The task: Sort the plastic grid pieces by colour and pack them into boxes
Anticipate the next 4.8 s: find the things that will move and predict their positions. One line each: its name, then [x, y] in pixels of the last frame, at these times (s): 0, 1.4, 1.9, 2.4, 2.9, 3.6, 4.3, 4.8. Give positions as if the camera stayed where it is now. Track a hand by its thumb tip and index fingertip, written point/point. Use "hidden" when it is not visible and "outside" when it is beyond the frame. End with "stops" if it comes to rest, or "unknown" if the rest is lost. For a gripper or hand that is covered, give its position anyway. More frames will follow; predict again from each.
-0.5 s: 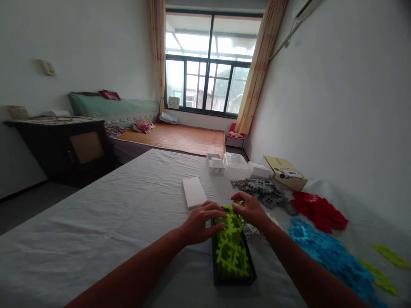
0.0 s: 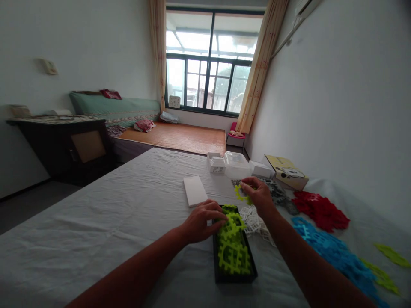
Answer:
green grid piece: [392, 255] [392, 255] [392, 255] [392, 255] [378, 247] [313, 228] [240, 206] [249, 204]
green grid piece: [380, 277] [380, 277] [380, 277] [380, 277] [380, 277] [306, 241] [240, 209] [249, 207]
left hand: [225, 223]/[231, 220] [230, 232]/[235, 210] [233, 231]/[241, 216] [229, 228]/[238, 214] [221, 210]/[227, 200] [218, 207]/[224, 200] [222, 217]/[229, 204] [222, 214]/[230, 208]
right hand: [240, 186]/[240, 185] [245, 239]/[240, 218] [246, 242]/[239, 222] [242, 263]/[235, 230] [375, 242]/[371, 237] unknown

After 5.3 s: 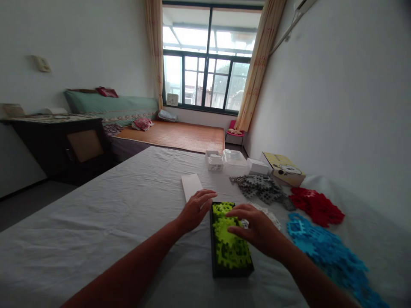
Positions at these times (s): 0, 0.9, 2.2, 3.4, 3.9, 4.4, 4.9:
flat white lid: [192, 186] [192, 186] [192, 186] [229, 222] [257, 210] [233, 233] [234, 239]
left hand: [212, 201]/[219, 196] [200, 209]/[205, 205] [246, 272]/[248, 229] [234, 247]/[243, 215] [211, 237]/[216, 216] [213, 222]/[213, 204] [232, 240]/[240, 220]
right hand: [229, 231]/[225, 219] [224, 247]/[217, 236] [250, 227]/[248, 230] [251, 225]/[242, 214] [264, 205]/[255, 193] [243, 219]/[239, 205] [239, 225]/[231, 211]

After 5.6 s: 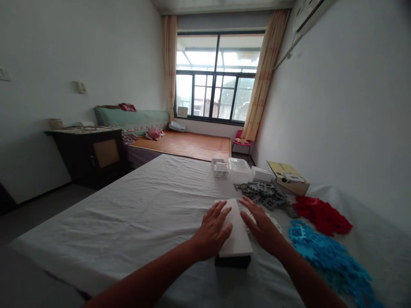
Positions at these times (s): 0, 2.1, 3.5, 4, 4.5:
black box: [232, 260] [232, 260] [236, 252] [247, 231] [252, 217]
flat white lid: [233, 228] [293, 257] stops
white cardboard box: [219, 169] [219, 169] [219, 169] [219, 169] [215, 190]
translucent plastic tray insert: [219, 163] [210, 165] [169, 191] stops
heap of green grid pieces: [232, 236] [232, 236] [236, 242] [242, 216] [248, 205]
solid green square piece: hidden hidden [238, 256] [208, 261] [208, 261]
left hand: [228, 227]/[230, 210] [202, 168]/[201, 162] [215, 236]/[239, 217] [217, 216]/[239, 195] [213, 193]/[224, 182]
right hand: [243, 218]/[239, 204] [255, 215]/[249, 199] [256, 264]/[257, 233] [257, 219]/[241, 220] [258, 213]/[249, 203]

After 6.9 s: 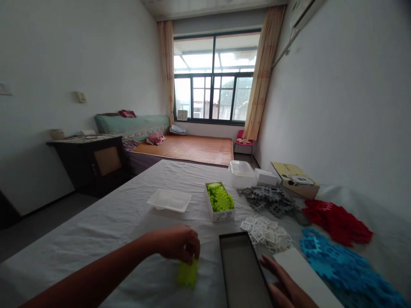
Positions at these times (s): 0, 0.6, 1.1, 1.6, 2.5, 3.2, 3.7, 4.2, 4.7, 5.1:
black box: [243, 272] [242, 260] stops
flat white lid: [308, 278] [295, 269] [286, 263] stops
translucent plastic tray insert: [170, 201] [170, 201] [191, 174] [242, 182] [249, 191] [225, 191] [217, 193] [226, 190] [212, 191] [217, 192]
heap of green grid pieces: [220, 198] [220, 198] [220, 198] [220, 198] [220, 198] [220, 198] [222, 209] [220, 201] hidden hidden
solid green square piece: [187, 272] [207, 199] [198, 209] [198, 210] [190, 198] hidden hidden hidden hidden hidden
left hand: [191, 271]/[199, 262] [194, 191]/[196, 188] [192, 179]/[193, 180] [204, 208]/[202, 205] [193, 195]/[196, 195] [204, 184]/[207, 183] [208, 195]/[208, 187] [205, 196]/[208, 188] [204, 199]/[206, 190] [208, 206]/[211, 193]

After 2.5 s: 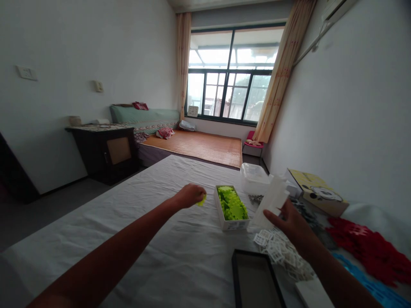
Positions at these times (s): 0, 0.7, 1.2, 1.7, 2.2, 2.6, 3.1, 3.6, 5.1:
black box: [256, 281] [256, 281] [256, 281] [256, 281] [256, 281] [256, 281] [256, 281] [256, 281] outside
white cardboard box: [231, 210] [231, 210] [232, 213] [231, 212] [226, 212] [230, 209] [230, 210] [225, 204] outside
translucent plastic tray insert: [272, 203] [239, 198] [226, 197] [237, 196] [223, 196] [228, 197] [228, 198] [225, 195] outside
heap of green grid pieces: [232, 204] [232, 204] [233, 215] [231, 206] hidden hidden hidden hidden hidden
left hand: [204, 197]/[206, 197] [216, 186]/[219, 185] [219, 198]/[219, 190] [216, 200]/[219, 191] [214, 202]/[217, 193] [218, 211]/[222, 197] [216, 208]/[220, 196] [216, 208]/[220, 195] [257, 253]/[256, 253]
right hand: [264, 210]/[268, 198] [257, 199]/[235, 184] [234, 193]/[232, 181] [239, 193]/[242, 182] [223, 202]/[228, 187] [229, 193]/[232, 184] [227, 196]/[234, 182] [228, 212]/[235, 191] outside

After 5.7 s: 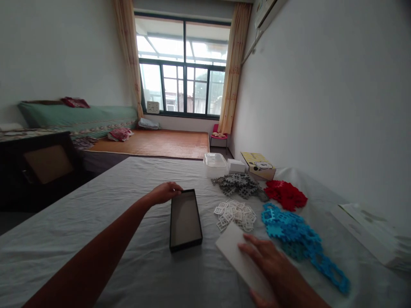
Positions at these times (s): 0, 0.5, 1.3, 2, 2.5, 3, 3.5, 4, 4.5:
black box: [186, 220] [189, 222] [192, 224] stops
flat white lid: [244, 259] [227, 265] stops
bunch of white grid pieces: [236, 215] [238, 213] [238, 195] [183, 218] stops
small bunch of white grid pieces: hidden hidden [226, 215] [226, 215] [226, 215] [217, 214] [221, 210] [190, 206] [190, 211]
right hand: [257, 291]/[239, 247] [230, 223]/[226, 204] [234, 197]/[231, 194] [205, 190]/[202, 186] [246, 225]/[236, 207] [208, 223]/[209, 207] [220, 211]/[216, 207] [179, 207]/[179, 204] [232, 219]/[239, 203]

